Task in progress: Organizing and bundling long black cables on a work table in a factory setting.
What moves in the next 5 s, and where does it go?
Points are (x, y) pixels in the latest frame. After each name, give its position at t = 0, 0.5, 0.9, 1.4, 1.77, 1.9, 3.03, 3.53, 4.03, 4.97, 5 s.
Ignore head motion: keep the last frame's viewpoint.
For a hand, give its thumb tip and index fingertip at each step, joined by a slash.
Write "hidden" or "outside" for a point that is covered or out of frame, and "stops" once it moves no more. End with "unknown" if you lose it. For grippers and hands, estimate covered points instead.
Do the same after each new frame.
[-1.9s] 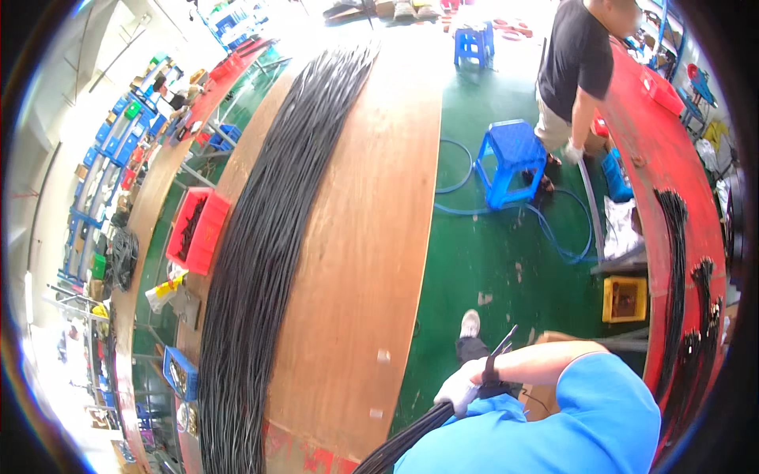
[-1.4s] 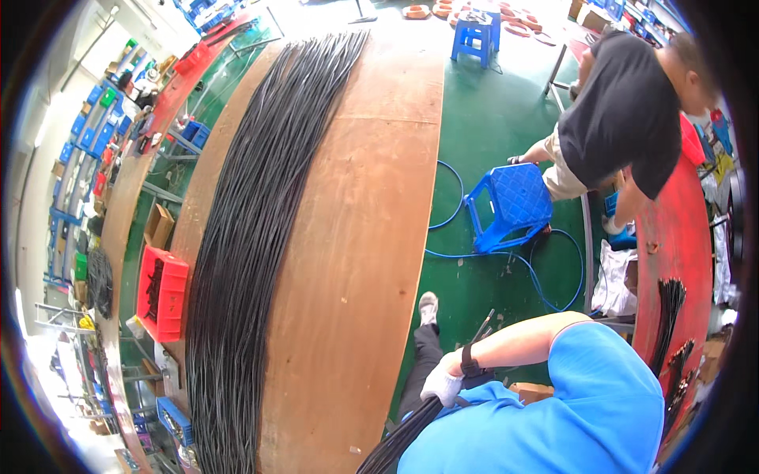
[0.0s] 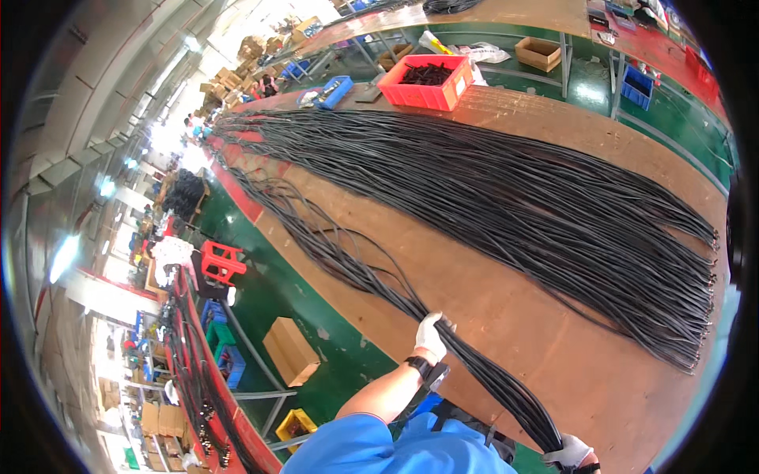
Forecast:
long straight bundle of black cables: (385, 290) (489, 349) (525, 408) (496, 376) (495, 381) (501, 389) (650, 321) (614, 348) (632, 334) (621, 365) (623, 363)
left hand: (441, 312)/(442, 317) (510, 364)/(513, 364) (561, 402)/(566, 410) (565, 421)/(567, 415) (561, 423)/(561, 421) (554, 421)/(556, 421) (645, 356)/(642, 359) (634, 393)/(628, 395) (653, 358)/(640, 364) (668, 390)/(667, 385) (671, 386)/(668, 379)
right hand: (541, 461)/(546, 450) (544, 453)/(542, 440) (568, 465)/(568, 456) (576, 444)/(566, 456) (614, 441)/(611, 434) (653, 420)/(649, 416) (715, 315)/(712, 314) unknown

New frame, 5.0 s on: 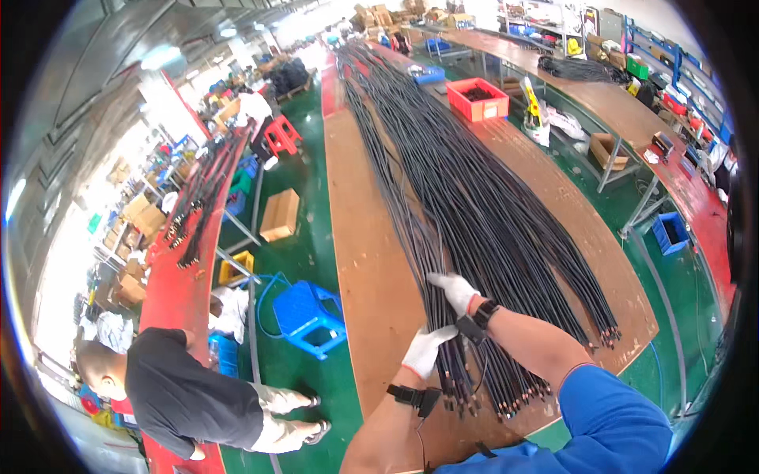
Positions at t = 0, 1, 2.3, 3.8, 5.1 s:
long straight bundle of black cables: (416, 246) (432, 316) (426, 275) (453, 312) (450, 344)
left hand: (453, 334)/(456, 330) (453, 378)/(451, 380) (462, 381)/(445, 380) (455, 387)/(456, 385) (463, 390)/(446, 392)
right hand: (434, 279)/(429, 283) (449, 356)/(445, 362) (458, 331)/(438, 342) (464, 360)/(473, 355) (477, 387)/(482, 382)

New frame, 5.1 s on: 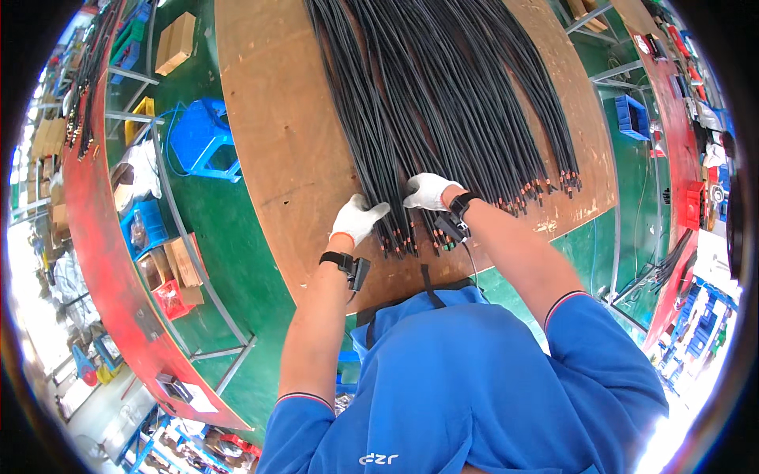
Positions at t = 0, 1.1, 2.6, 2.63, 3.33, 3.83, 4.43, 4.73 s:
long straight bundle of black cables: (370, 142) (378, 137) (374, 147) (373, 148) (372, 153) (360, 124) (349, 82) (360, 109)
left hand: (389, 206)/(369, 206) (391, 205)/(362, 198) (379, 209)/(373, 209) (379, 208)/(374, 208) (381, 207)/(374, 208) (384, 212)/(371, 202) (396, 207)/(386, 217) (393, 215)/(378, 219)
right hand: (407, 201)/(413, 194) (405, 204)/(421, 213) (395, 208)/(406, 202) (396, 207)/(407, 201) (408, 215)/(417, 213) (393, 211)/(405, 206) (405, 216)/(417, 209) (443, 250)/(451, 240)

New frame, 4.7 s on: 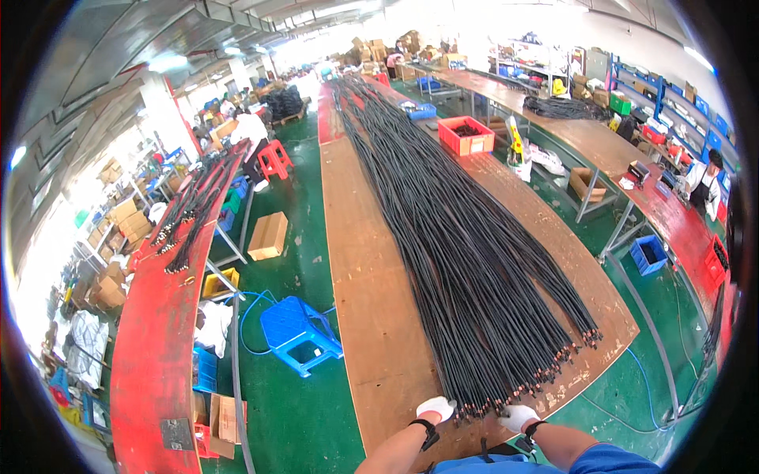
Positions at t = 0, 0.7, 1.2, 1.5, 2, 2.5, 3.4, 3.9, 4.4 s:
left hand: (456, 401)/(443, 408) outside outside outside (278, 435)/(279, 438) (269, 401)/(271, 403) (270, 286)/(272, 290) (271, 226)/(268, 228) (277, 197)/(276, 198)
right hand: (497, 421)/(504, 415) (497, 429)/(500, 425) (507, 424)/(515, 422) (429, 443)/(436, 438) (395, 429)/(403, 430) (407, 394)/(412, 405) (366, 242)/(383, 236) (351, 211)/(375, 209) (349, 166)/(356, 165)

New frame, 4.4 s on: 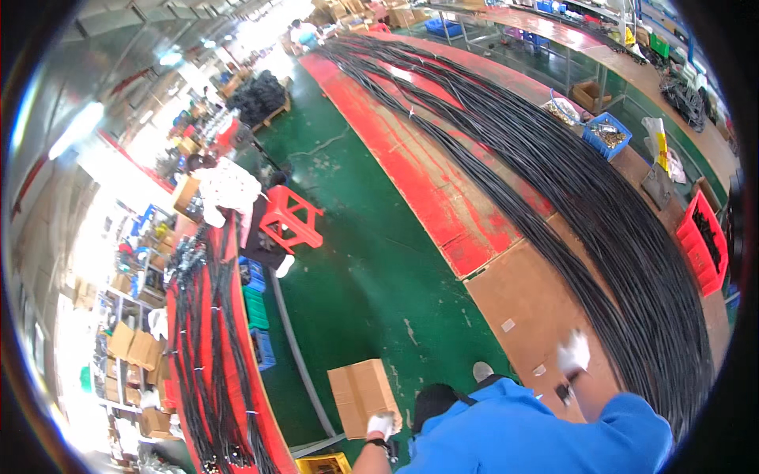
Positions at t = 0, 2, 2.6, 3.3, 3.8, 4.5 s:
left hand: (393, 412)/(395, 419) (296, 218)/(297, 221) (292, 165)/(293, 168) (292, 149)/(292, 152) (287, 122)/(287, 124) (286, 116)/(286, 119)
right hand: (562, 344)/(572, 333) (403, 119)/(411, 117) (381, 87)/(387, 88) (344, 87)/(351, 85) (346, 72)/(351, 72) (330, 70)/(334, 67)

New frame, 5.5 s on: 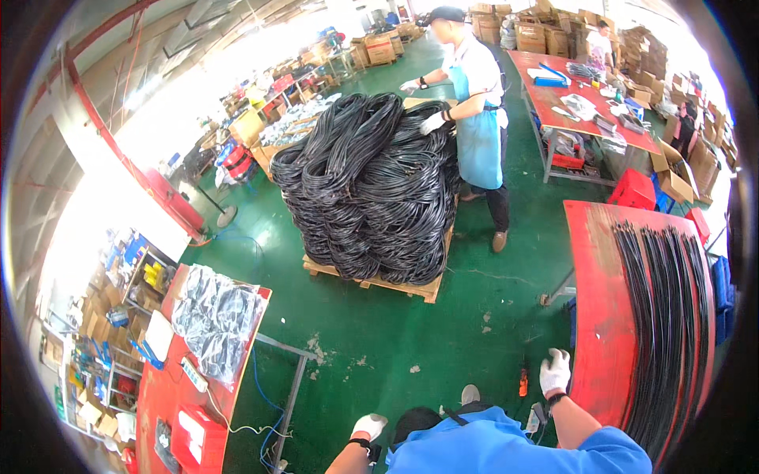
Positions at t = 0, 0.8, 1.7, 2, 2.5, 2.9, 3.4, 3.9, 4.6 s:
left hand: (388, 420)/(383, 422) (347, 335)/(347, 343) (346, 276)/(345, 278) (324, 221)/(323, 225) (312, 180)/(301, 185) stops
right hand: (549, 363)/(555, 353) (491, 308)/(498, 306) (480, 285)/(481, 288) (467, 287)/(469, 290) (452, 276)/(455, 280) (455, 295)/(458, 297) (448, 286)/(452, 288) stops

